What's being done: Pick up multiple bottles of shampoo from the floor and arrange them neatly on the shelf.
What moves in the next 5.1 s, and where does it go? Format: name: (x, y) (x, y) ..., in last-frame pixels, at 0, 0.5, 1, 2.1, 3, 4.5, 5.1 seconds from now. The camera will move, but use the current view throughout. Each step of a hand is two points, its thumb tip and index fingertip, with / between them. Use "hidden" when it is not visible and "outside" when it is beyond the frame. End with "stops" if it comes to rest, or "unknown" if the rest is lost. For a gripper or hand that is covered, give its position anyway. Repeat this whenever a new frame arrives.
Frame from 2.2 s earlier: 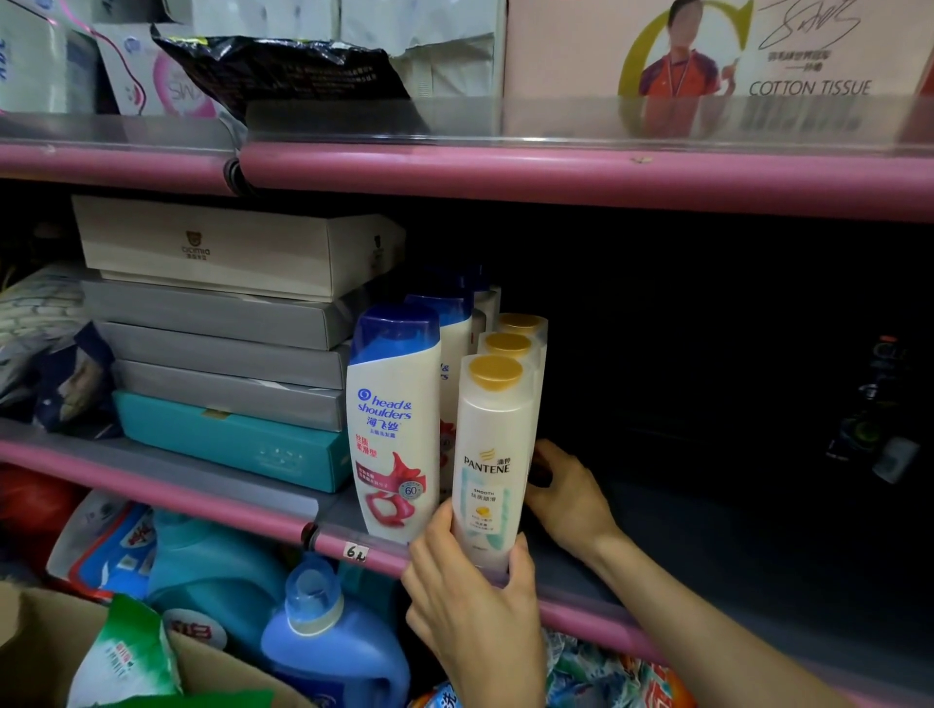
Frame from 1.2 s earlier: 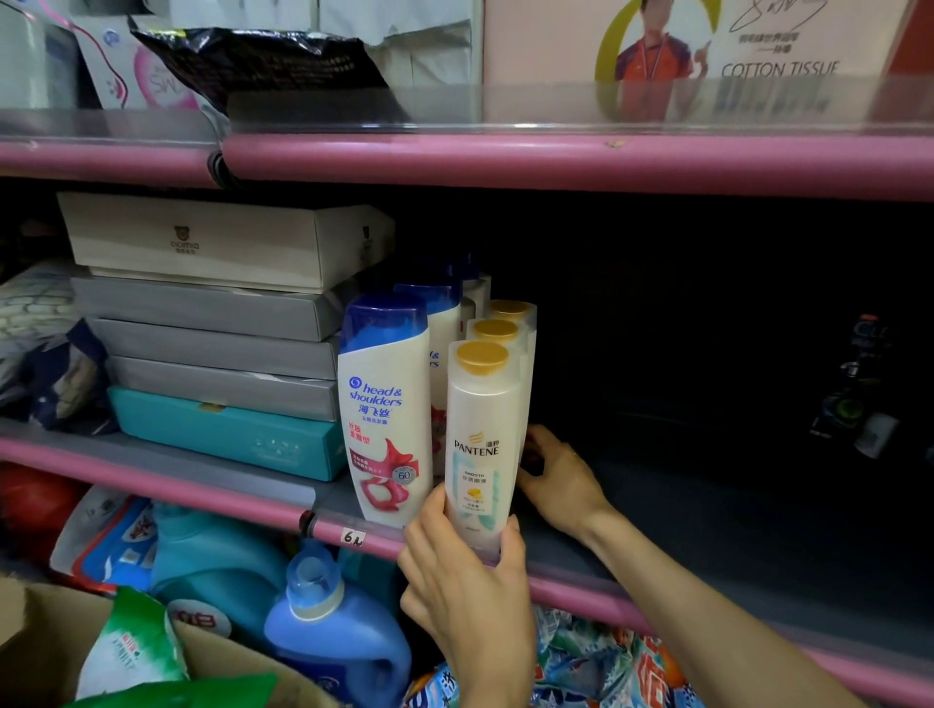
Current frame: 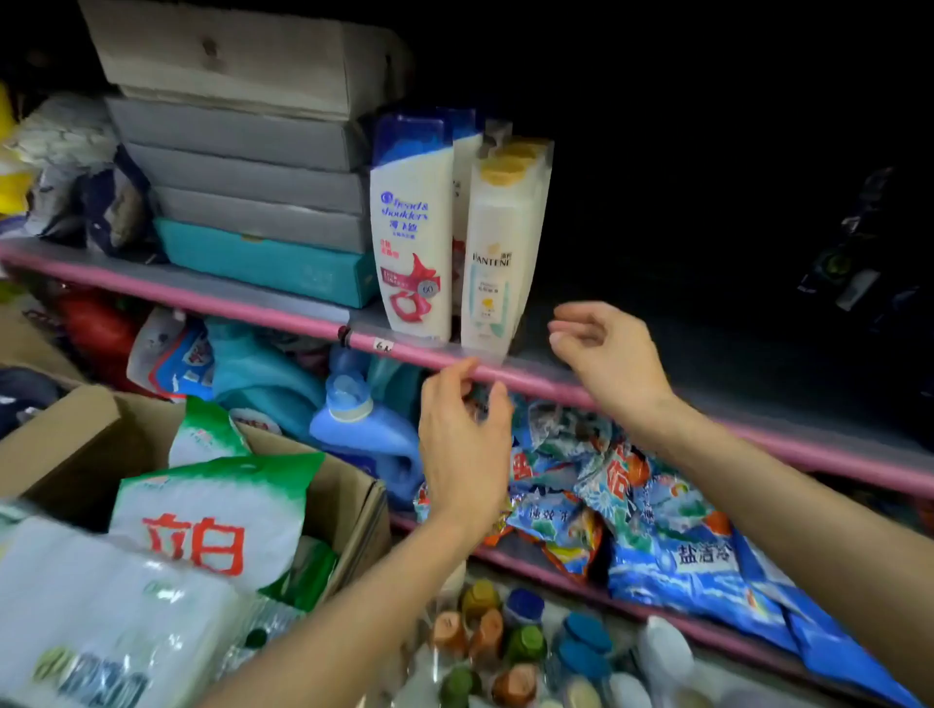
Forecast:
white Pantene bottle with yellow label: hidden hidden hidden (398, 579) (546, 629) (588, 529) (610, 255)
white Pantene bottle with yellow label: hidden hidden (379, 650) (664, 493) (777, 361) stops
left hand: (497, 382)/(477, 356) (406, 652)/(393, 626) outside/(351, 657) (366, 536)/(352, 518) (522, 498)/(526, 462) (541, 344)/(563, 322) (520, 316)/(463, 279)
right hand: (555, 335)/(553, 308) (494, 624)/(489, 599) (400, 669)/(383, 616) (774, 467)/(774, 498) outside/(509, 619) (555, 566)/(557, 512) (579, 287)/(602, 273)

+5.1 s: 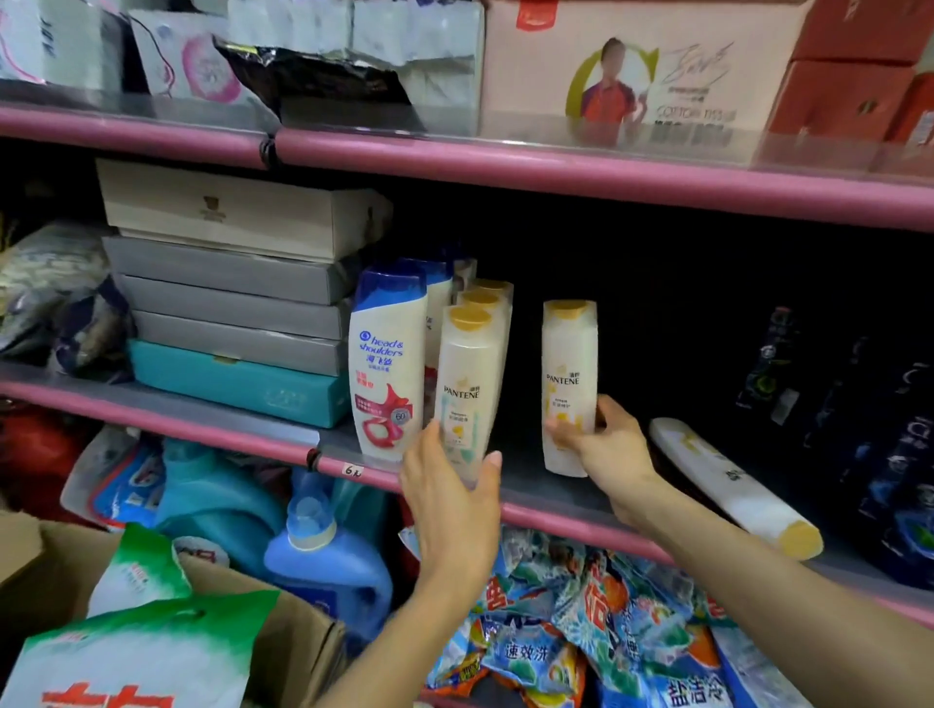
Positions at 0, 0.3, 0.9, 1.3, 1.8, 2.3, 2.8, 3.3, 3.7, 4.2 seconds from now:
white Pantene bottle with yellow label: (569, 387) (558, 374) (522, 340) (514, 302) (511, 291) stops
left hand: (489, 450)/(434, 411) (489, 454)/(423, 421) (491, 461)/(432, 429) stops
right hand: (543, 416)/(563, 402) (529, 419)/(547, 396) (504, 394)/(519, 378) (494, 391)/(502, 379) (487, 398)/(496, 382) stops

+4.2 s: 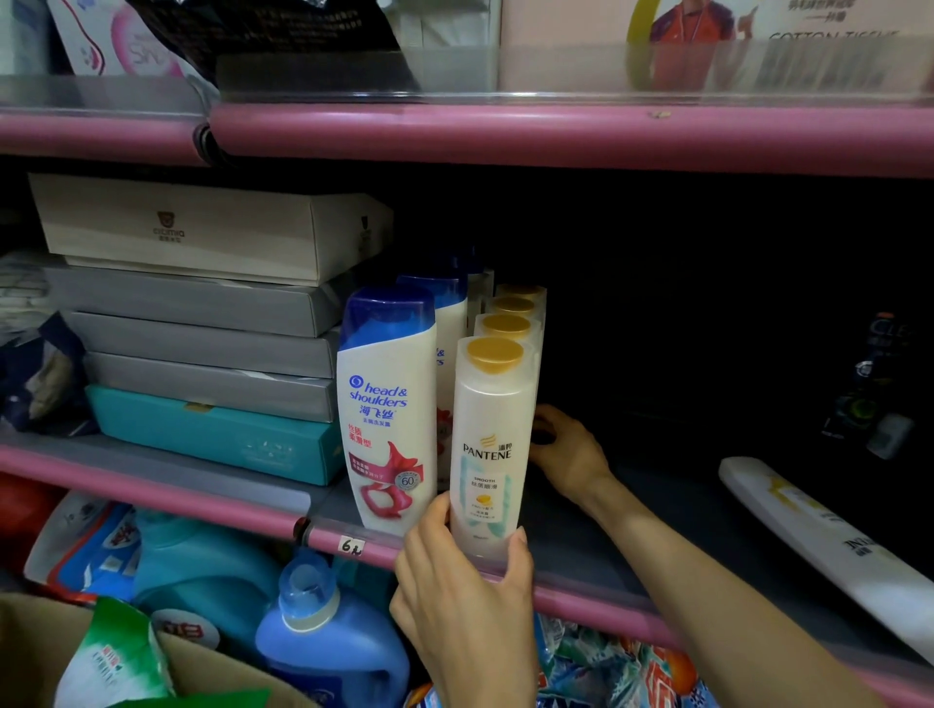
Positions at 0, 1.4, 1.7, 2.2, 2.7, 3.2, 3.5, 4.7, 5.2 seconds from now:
white Pantene bottle with yellow label: (533, 305) (554, 383) stops
white Pantene bottle with yellow label: (835, 550) (892, 570) outside outside outside outside outside (609, 390) (578, 352)
left hand: (527, 538)/(455, 495) outside/(844, 580) outside/(914, 618) outside outside outside outside (514, 537)/(439, 471) (519, 558)/(446, 498)
right hand: (510, 439)/(517, 412) (888, 547)/(870, 549) outside outside outside outside outside (578, 443)/(603, 411) (551, 416)/(571, 397)

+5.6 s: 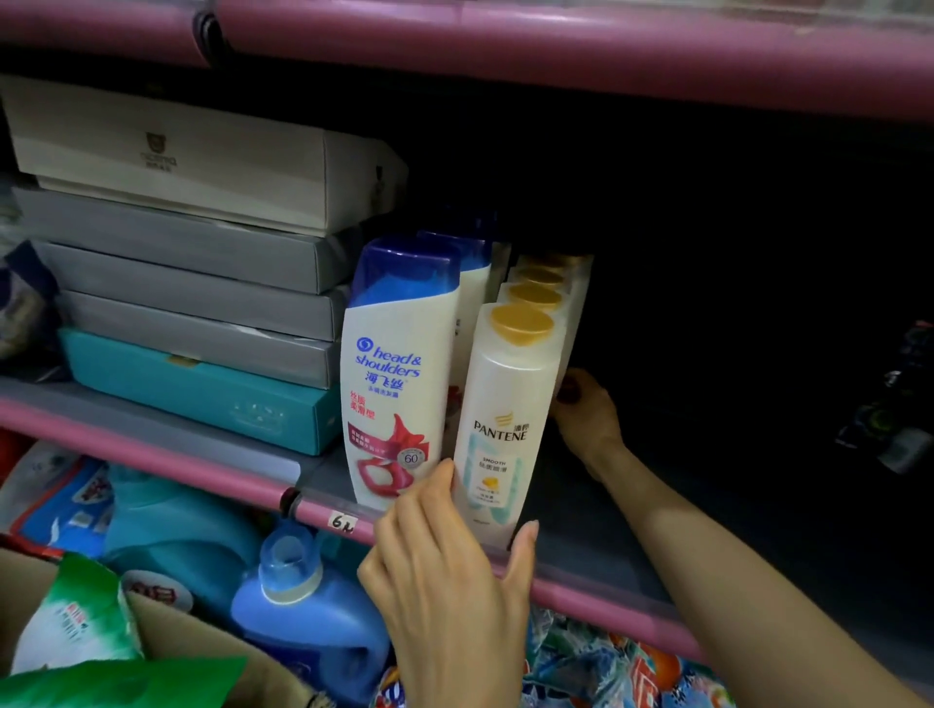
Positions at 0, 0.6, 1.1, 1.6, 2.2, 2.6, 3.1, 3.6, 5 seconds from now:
white Pantene bottle with yellow label: (576, 307) (557, 291) (558, 289) (558, 287) (552, 322) stops
white Pantene bottle with teal label: outside outside outside outside outside outside outside outside (863, 552)
left hand: (544, 565)/(457, 486) (533, 567)/(462, 492) (534, 563)/(462, 489) (525, 539)/(454, 475) outside outside outside outside outside
right hand: (538, 390)/(551, 373) (528, 392)/(533, 375) (528, 396)/(536, 370) (538, 401)/(557, 373) outside/(612, 676) outside outside outside outside

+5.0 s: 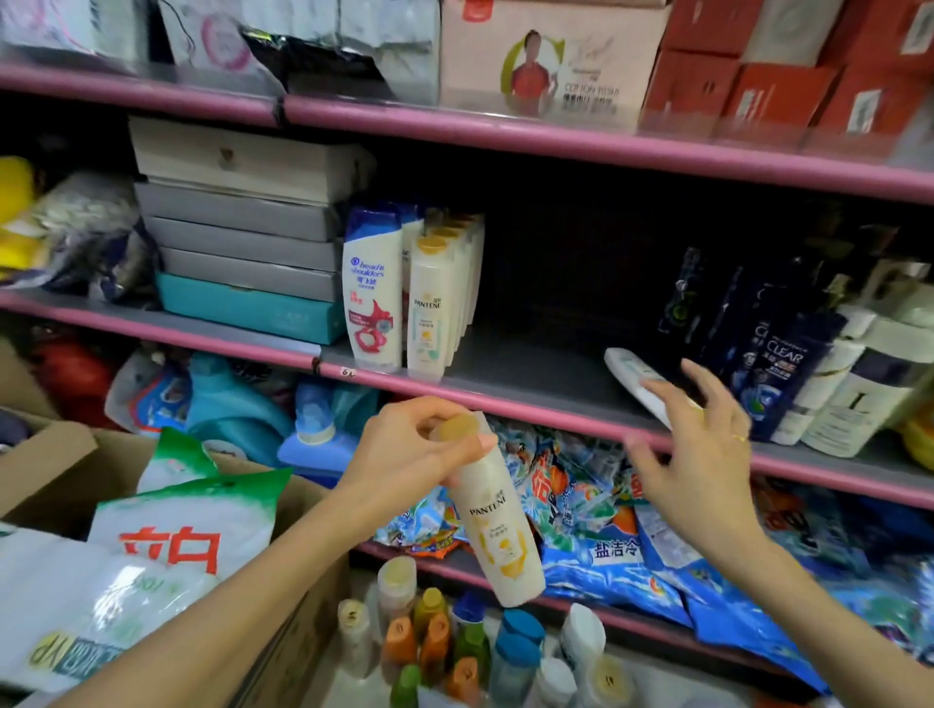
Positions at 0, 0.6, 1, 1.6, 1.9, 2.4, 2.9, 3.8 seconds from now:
white Pantene bottle with yellow label: (490, 508) (525, 522) (523, 516) (562, 439) (561, 358) (516, 286) (508, 284) (490, 233)
left hand: (495, 437)/(483, 423) (538, 443)/(539, 397) (528, 428)/(532, 384) (547, 428)/(532, 395) (440, 355)/(420, 335) (437, 348)/(394, 316) (441, 352)/(408, 324) (447, 344)/(410, 308)
right hand: (623, 443)/(635, 383) (487, 518)/(496, 498) (496, 535)/(502, 494) (533, 464)/(538, 430) (542, 389)/(557, 375) (503, 312)/(522, 302) (492, 323)/(515, 313) (473, 302)/(484, 289)

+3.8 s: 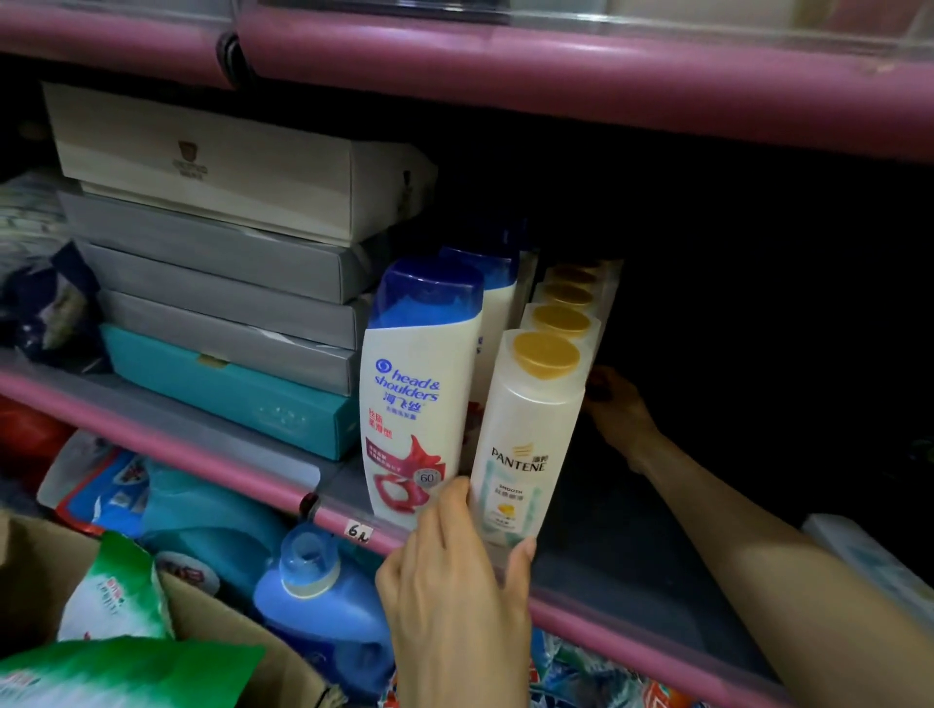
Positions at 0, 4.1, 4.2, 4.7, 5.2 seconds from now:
left hand: (546, 528)/(479, 447) (544, 528)/(479, 454) (547, 528)/(480, 451) (537, 526)/(475, 450) (519, 520)/(469, 440)
right hand: (564, 389)/(578, 365) (629, 271)/(623, 252) (609, 332)/(615, 315) (545, 496)/(552, 440) (500, 543)/(537, 455)

